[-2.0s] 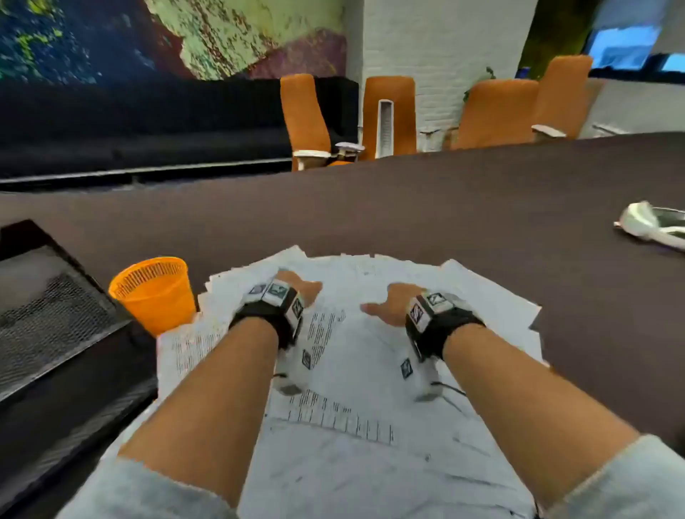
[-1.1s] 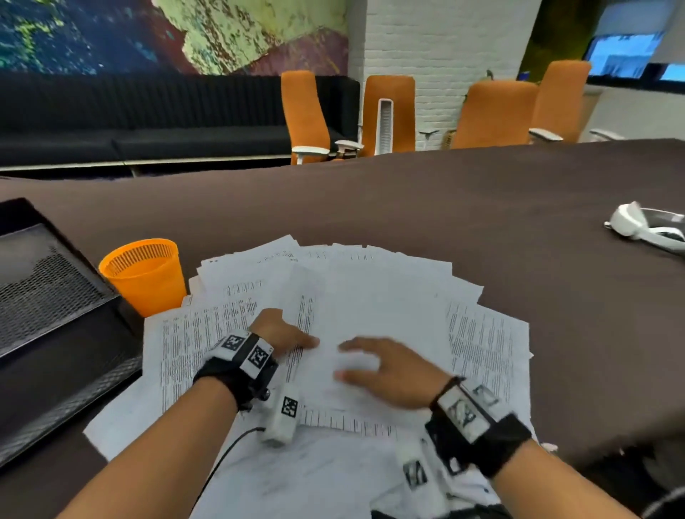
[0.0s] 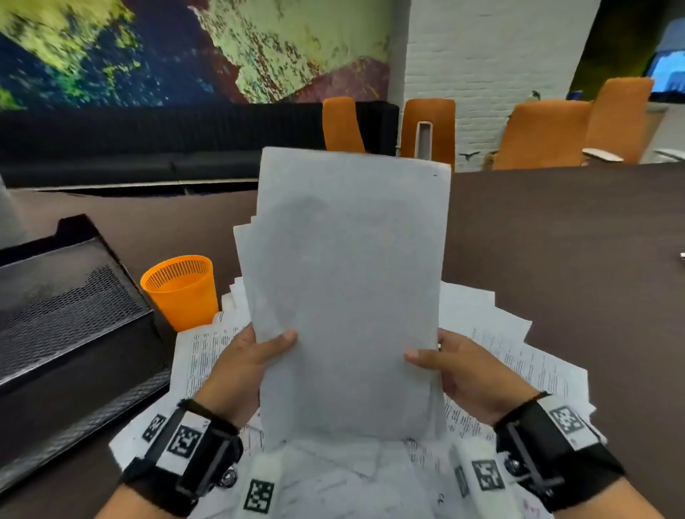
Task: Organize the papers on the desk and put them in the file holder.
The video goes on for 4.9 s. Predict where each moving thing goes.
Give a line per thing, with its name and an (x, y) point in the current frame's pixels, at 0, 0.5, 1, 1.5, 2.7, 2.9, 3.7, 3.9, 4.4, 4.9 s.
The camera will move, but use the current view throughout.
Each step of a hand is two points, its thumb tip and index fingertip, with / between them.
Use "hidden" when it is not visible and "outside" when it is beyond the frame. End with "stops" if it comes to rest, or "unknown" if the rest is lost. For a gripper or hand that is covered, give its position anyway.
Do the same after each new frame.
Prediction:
stack of blank white papers: (351, 294) (354, 272) (355, 318) (354, 346) (240, 315) (214, 346) (316, 402) (318, 406) (343, 323) (353, 218)
left hand: (295, 333)/(298, 311) (312, 346)/(301, 313) (268, 320)/(269, 320) (289, 352)/(297, 344) (220, 342)/(229, 342) (209, 376)/(226, 376) (266, 381)/(243, 357) (267, 391)/(264, 377) (272, 339)/(263, 326) (259, 293)/(261, 267)
right hand: (399, 357)/(390, 336) (391, 348)/(388, 323) (403, 349)/(391, 332) (404, 367)/(391, 353) (367, 328)/(363, 335) (308, 364)/(313, 379) (396, 343)/(390, 353) (367, 373)/(383, 364) (390, 348)/(376, 339) (418, 303)/(409, 279)

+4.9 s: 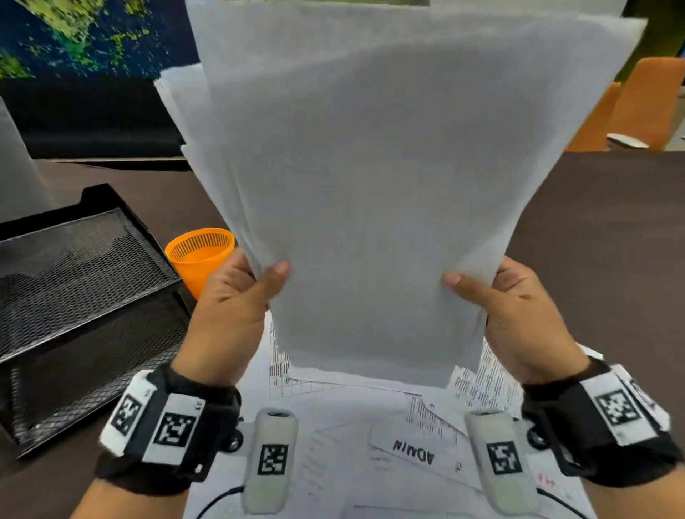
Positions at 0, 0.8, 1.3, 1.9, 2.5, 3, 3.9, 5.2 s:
stack of blank white papers: (380, 193) (368, 273) (332, 312) (239, 390) (92, 342) stops
stack of papers with ADMIN sheet: hidden hidden hidden hidden hidden (353, 338) (331, 352) (398, 234)
left hand: (293, 261)/(296, 235) (314, 295)/(307, 256) (274, 312)/(277, 297) (70, 436)/(100, 399) outside/(73, 432) (280, 365)/(284, 360) (285, 394)/(268, 365) (326, 343)/(338, 320)
right hand: (450, 277)/(441, 253) (402, 331)/(400, 302) (421, 348)/(412, 346) (326, 423)/(327, 414) (149, 390)/(147, 400) (348, 392)/(350, 355) (376, 349)/(409, 338) (503, 336)/(490, 311)

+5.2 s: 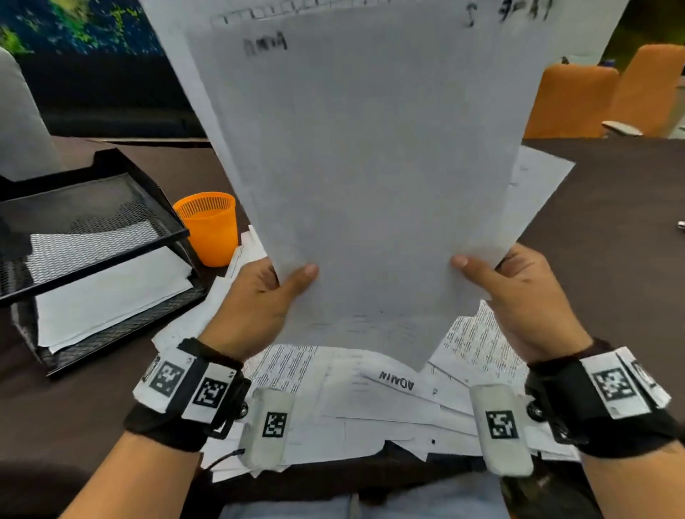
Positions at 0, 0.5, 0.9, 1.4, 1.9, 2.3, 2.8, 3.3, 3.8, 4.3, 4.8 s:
stack of papers with ADMIN sheet: (375, 171) (374, 249) (369, 245) (292, 349) (284, 344) (313, 317) (301, 340) (290, 316) (325, 311) (339, 219) (357, 262)
left hand: (312, 264)/(324, 248) (330, 262)/(328, 233) (328, 296)/(323, 292) (233, 327)/(234, 327) (240, 329)/(216, 311) (261, 315)/(265, 311) (250, 317)/(251, 320) (249, 330)/(250, 323) (287, 307)/(290, 314) (290, 268)/(290, 250) (313, 262)/(301, 232)
right hand: (459, 258)/(450, 238) (425, 280)/(423, 258) (412, 297)/(407, 285) (312, 322)/(358, 321) (312, 325)/(309, 320) (381, 275)/(385, 285) (416, 326)/(411, 326) (339, 336)/(369, 305) (336, 351)/(331, 347) (390, 260)/(388, 239) (396, 264)/(397, 224)

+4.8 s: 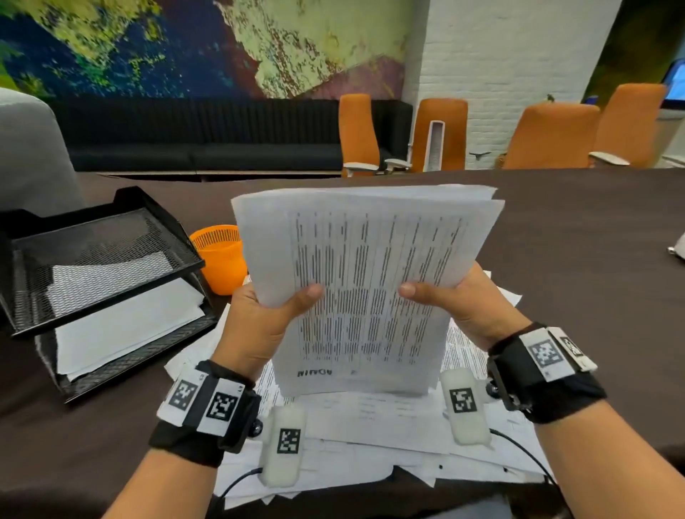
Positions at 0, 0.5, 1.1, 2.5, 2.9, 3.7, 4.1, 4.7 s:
stack of papers with ADMIN sheet: (362, 289) (360, 271) (308, 250) (141, 313) (123, 312) stops
stack of papers with three-column list: hidden hidden hidden (360, 348) (360, 348) (355, 360) (304, 382) (287, 357)
left hand: (323, 290)/(313, 263) (310, 290)/(305, 255) (263, 260)/(261, 251) (20, 345)/(103, 345) (138, 324)/(172, 330) (312, 364)/(308, 369) (255, 369)/(240, 374) (235, 358)/(235, 359)
right hand: (398, 291)/(397, 255) (405, 276)/(401, 243) (409, 311)/(405, 303) (179, 323)/(179, 317) (227, 326)/(225, 328) (367, 356)/(364, 354) (360, 348)/(364, 342) (359, 352)/(386, 318)

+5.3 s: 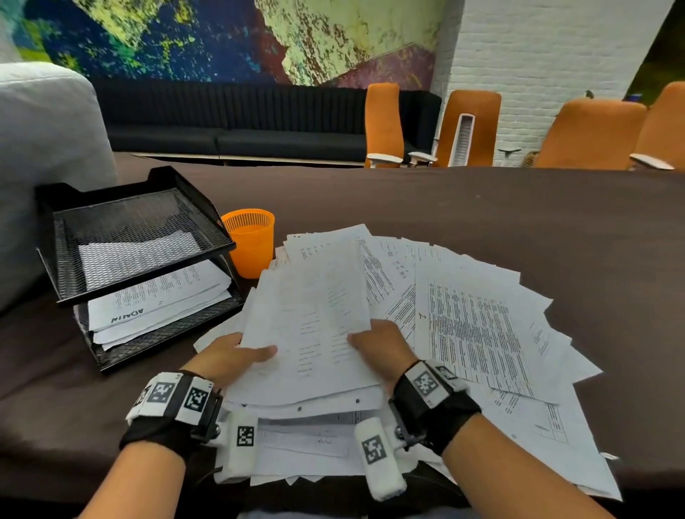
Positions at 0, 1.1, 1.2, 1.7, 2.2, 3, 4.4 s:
stack of papers with three-column list: (310, 332) (477, 314) (474, 289) (399, 244) (394, 264) (418, 303) (281, 290)
left hand: (274, 348)/(263, 341) (427, 300)/(431, 302) (419, 287)/(425, 276) (354, 283)/(351, 265) (352, 281)/(351, 272) (374, 276)/(366, 246) (278, 317)/(276, 324)
right hand: (353, 338)/(346, 338) (506, 338)/(509, 337) (515, 316)/(537, 311) (469, 279)/(458, 265) (471, 277)/(459, 273) (456, 303)/(453, 274) (386, 295)/(413, 281)

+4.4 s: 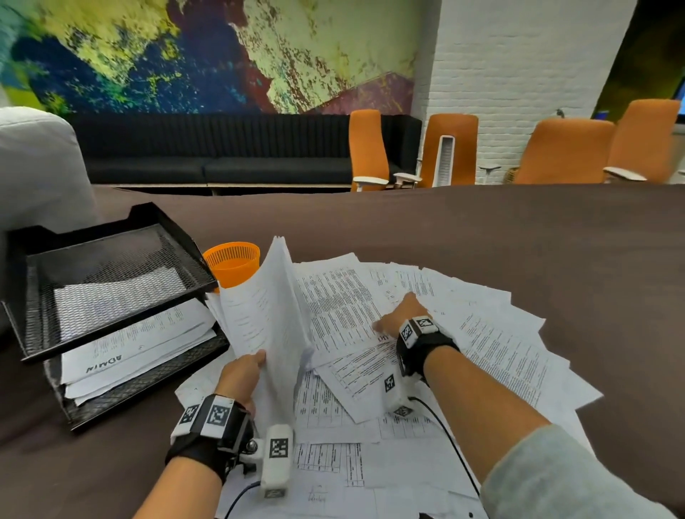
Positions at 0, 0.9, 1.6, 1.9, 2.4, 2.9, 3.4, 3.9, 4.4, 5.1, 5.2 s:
stack of papers with three-column list: (268, 326) (377, 343) (386, 321) (375, 316) (380, 315) (378, 313) (313, 344) (203, 391) (125, 334) (119, 342) (119, 342)
left hand: (266, 354)/(265, 361) (345, 313)/(324, 315) (349, 314)/(338, 286) (336, 279)/(334, 261) (332, 289)/(326, 262) (338, 287)/(334, 267) (258, 319)/(265, 314) (123, 371)/(132, 372) (24, 378)/(117, 380) (245, 337)/(255, 349) (257, 345)/(253, 347)
right hand: (377, 324)/(404, 308) (428, 404)/(420, 401) (450, 315)/(443, 303) (411, 292)/(407, 272) (423, 282)/(421, 259) (414, 293)/(409, 278) (401, 362)/(398, 363) (295, 379)/(293, 373) (202, 330)/(200, 328) (338, 320)/(332, 325) (341, 324)/(339, 328)

